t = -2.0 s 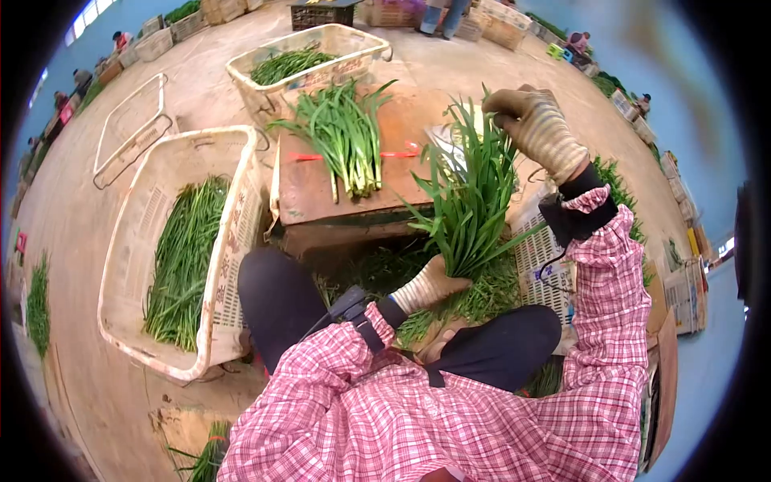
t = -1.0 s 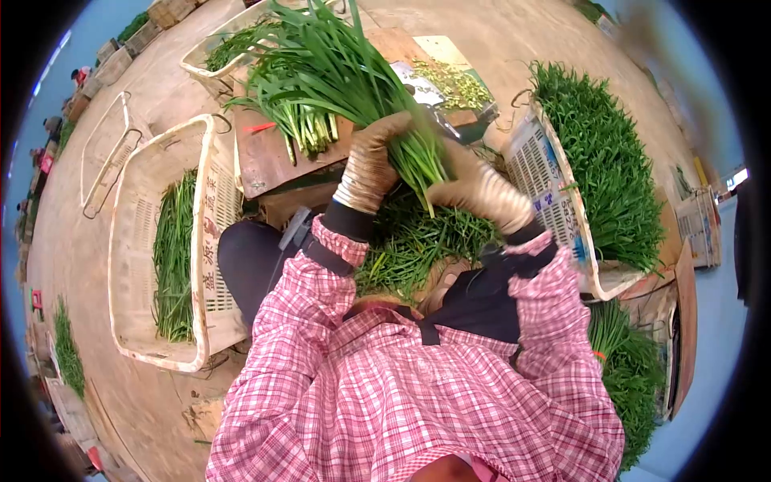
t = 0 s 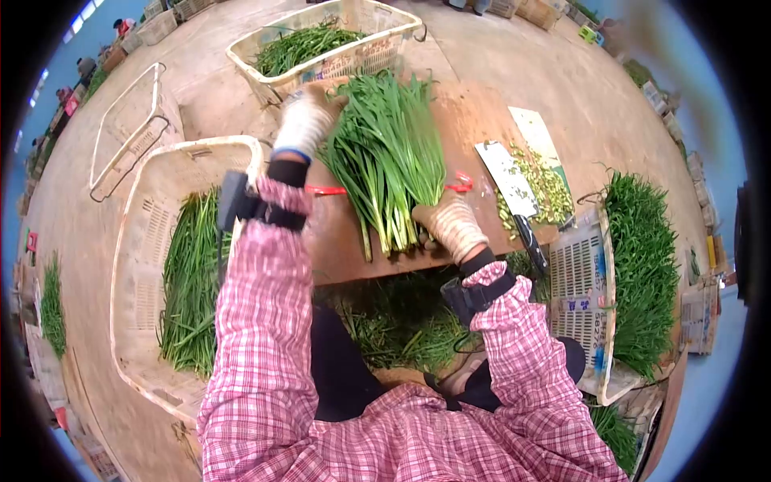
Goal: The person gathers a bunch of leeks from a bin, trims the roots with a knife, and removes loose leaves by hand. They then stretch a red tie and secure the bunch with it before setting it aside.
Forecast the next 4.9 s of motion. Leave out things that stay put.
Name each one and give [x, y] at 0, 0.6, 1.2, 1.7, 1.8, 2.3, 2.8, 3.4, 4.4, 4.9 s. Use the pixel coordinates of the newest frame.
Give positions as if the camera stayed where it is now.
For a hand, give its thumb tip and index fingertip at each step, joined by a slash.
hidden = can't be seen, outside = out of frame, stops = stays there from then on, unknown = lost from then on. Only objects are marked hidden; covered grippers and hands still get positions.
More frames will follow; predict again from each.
bunch of green leeks: hidden hidden hidden hidden hidden [243, 261] [247, 246] [211, 249] [199, 263] [168, 296]
left hand: [363, 95]/[342, 100] [439, 191]/[442, 178] [391, 210]/[391, 200] [188, 249]/[189, 238] [217, 256]/[217, 238] [222, 205]/[213, 201] [262, 209]/[246, 200] [212, 225]/[208, 206] [205, 253]/[196, 240] [167, 274]/[157, 268]
right hand: [419, 217]/[431, 214] [438, 202]/[442, 188] [441, 204]/[435, 195] [513, 196]/[505, 200] [526, 203]/[518, 208] [534, 223]/[526, 227] [527, 226]/[521, 228] [306, 196]/[300, 178] [210, 246]/[187, 240] [210, 220]/[198, 194]

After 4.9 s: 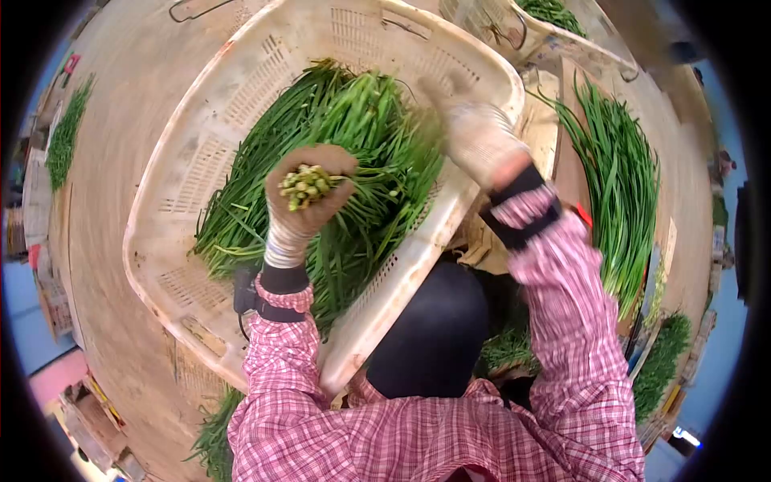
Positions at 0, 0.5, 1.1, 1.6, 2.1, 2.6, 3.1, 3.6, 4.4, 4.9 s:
bunch of green leeks: [325, 211] [363, 174] [460, 145] [523, 125] [717, 241] hidden [667, 437] [681, 351] [639, 363] [648, 382]
left hand: [350, 179]/[336, 161] [315, 162]/[316, 80] [364, 162]/[375, 152] [370, 256]/[359, 213] [357, 242]/[352, 212] unknown
right hand: [427, 130]/[421, 85] [337, 176]/[352, 117] [553, 89]/[540, 55] [634, 61]/[608, 46] unknown

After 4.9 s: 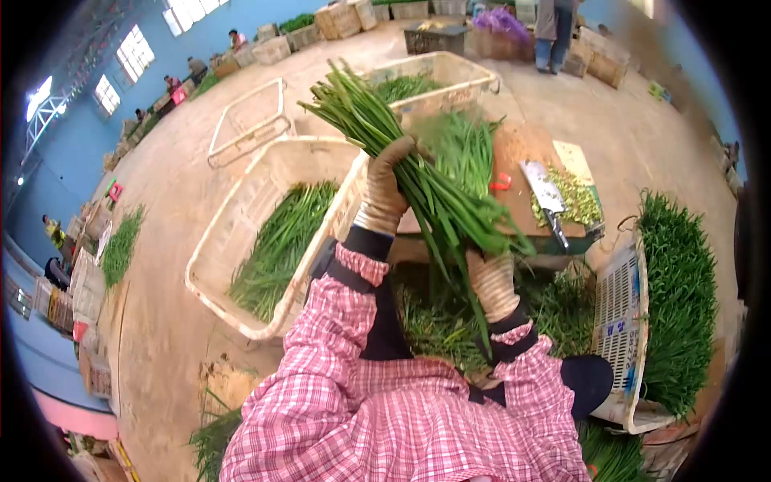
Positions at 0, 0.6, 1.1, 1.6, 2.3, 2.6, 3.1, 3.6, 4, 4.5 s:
bunch of green leeks: [416, 178] [572, 247] [519, 226] [453, 245] [433, 261] [434, 267] [430, 268] [434, 274] [434, 282] [440, 299]
left hand: [405, 134]/[408, 128] [547, 273]/[583, 201] [501, 253]/[531, 192] [431, 255]/[480, 229] [412, 257]/[456, 257] [420, 263]/[464, 252] [420, 270]/[453, 243] [429, 285]/[447, 246] [425, 295]/[441, 254] [431, 317]/[453, 273]
right hand: [468, 250]/[474, 243] [570, 248]/[560, 228] [550, 281]/[553, 263] [552, 266]/[561, 255] [523, 260]/[530, 249] [517, 264]/[521, 251] [518, 277]/[522, 266] [506, 277]/[518, 267] [486, 285]/[494, 271] [507, 276]/[511, 271]

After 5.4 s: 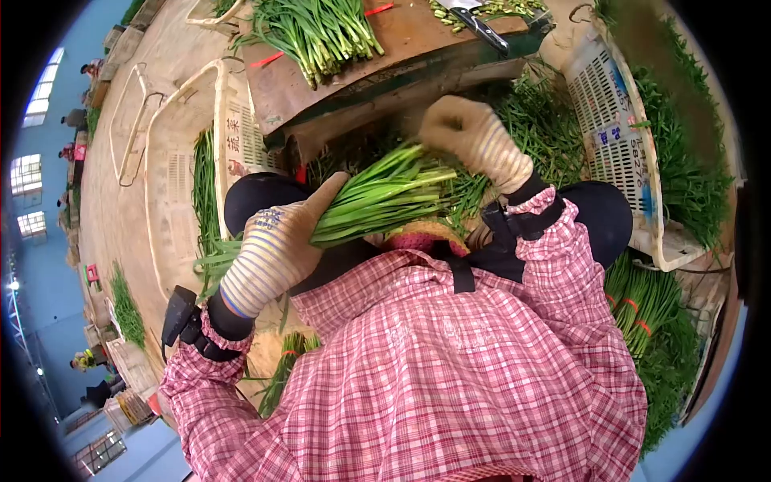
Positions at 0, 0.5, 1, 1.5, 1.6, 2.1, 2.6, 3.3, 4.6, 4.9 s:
bunch of green leeks: [343, 211] [340, 219] [337, 225] [336, 215] [335, 214] [325, 217] [327, 205] [331, 211] [335, 208] [342, 209]
left hand: [317, 234]/[335, 175] [326, 238]/[335, 181] [330, 251]/[342, 187] [338, 250]/[352, 229] [342, 243]/[354, 227] [342, 239]/[356, 223] [327, 230]/[347, 210] [335, 235]/[350, 220] [340, 235]/[350, 208] [346, 242]/[356, 217]
right hand: [430, 130]/[431, 124] [452, 122]/[448, 114] [464, 118]/[460, 103] [444, 130]/[432, 107] [400, 175]/[383, 148] [399, 160]/[378, 153] [432, 119]/[443, 110] [409, 132]/[411, 100] [418, 131]/[415, 124] [408, 151]/[401, 126]

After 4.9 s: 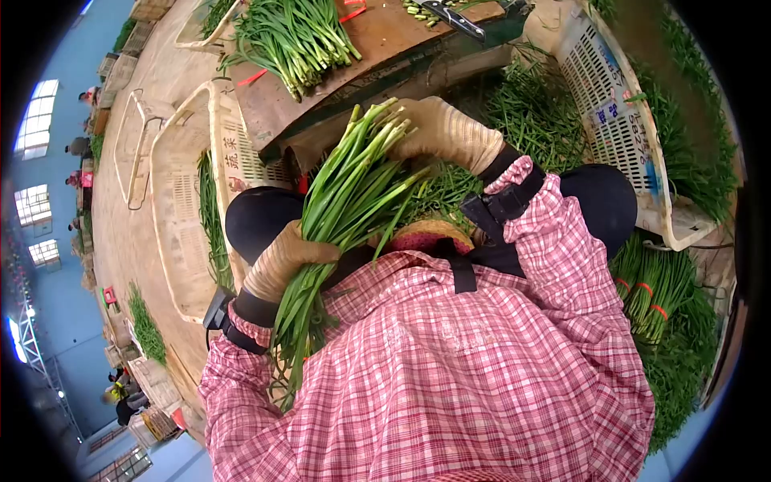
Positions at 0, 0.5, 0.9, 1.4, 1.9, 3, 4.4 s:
bunch of green leeks: [331, 217] [329, 211] [323, 208] [331, 227] [325, 217] [324, 201] [357, 99]
left hand: [336, 249]/[346, 223] [332, 240]/[342, 213] [324, 241]/[337, 213] [320, 274]/[335, 231] [322, 252]/[337, 220] [315, 228]/[341, 211] [360, 134]/[381, 106]
right hand: [391, 153]/[383, 129] [406, 113]/[405, 103] [404, 131]/[405, 122] [430, 92]/[427, 86] [425, 81]/[417, 82] [446, 89]/[449, 84] [471, 29]/[478, 5]

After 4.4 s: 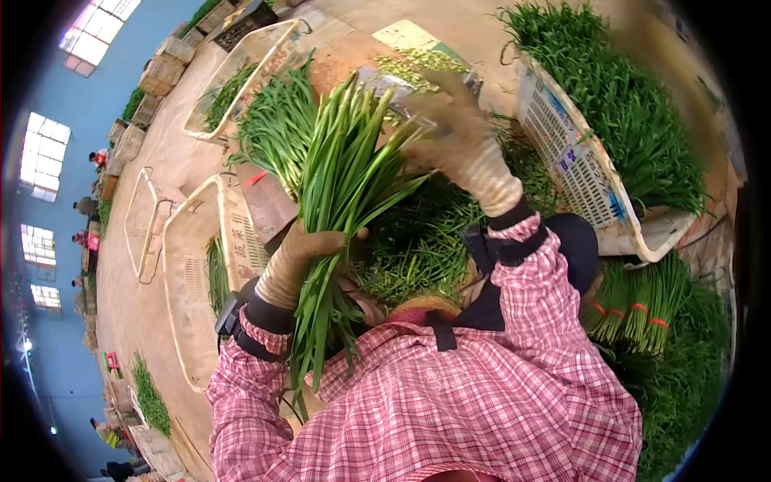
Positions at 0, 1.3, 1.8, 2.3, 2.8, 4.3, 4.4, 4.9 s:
bunch of green leeks: [335, 207] [353, 207] [394, 194] [452, 164] [511, 138] [282, 160] [277, 165] [291, 115]
left hand: [338, 234]/[354, 209] [359, 238]/[370, 216] [407, 212]/[402, 186] [423, 211]/[451, 155] [402, 250]/[389, 211] [301, 149]/[316, 135] [290, 149]/[302, 136] [345, 125]/[336, 112]
right hand: [410, 140]/[415, 116] [485, 148]/[496, 140] [465, 107]/[450, 104] [471, 103]/[469, 92] [541, 53]/[536, 47] [424, 140]/[421, 138] [459, 145]/[461, 137] [367, 191]/[373, 119]

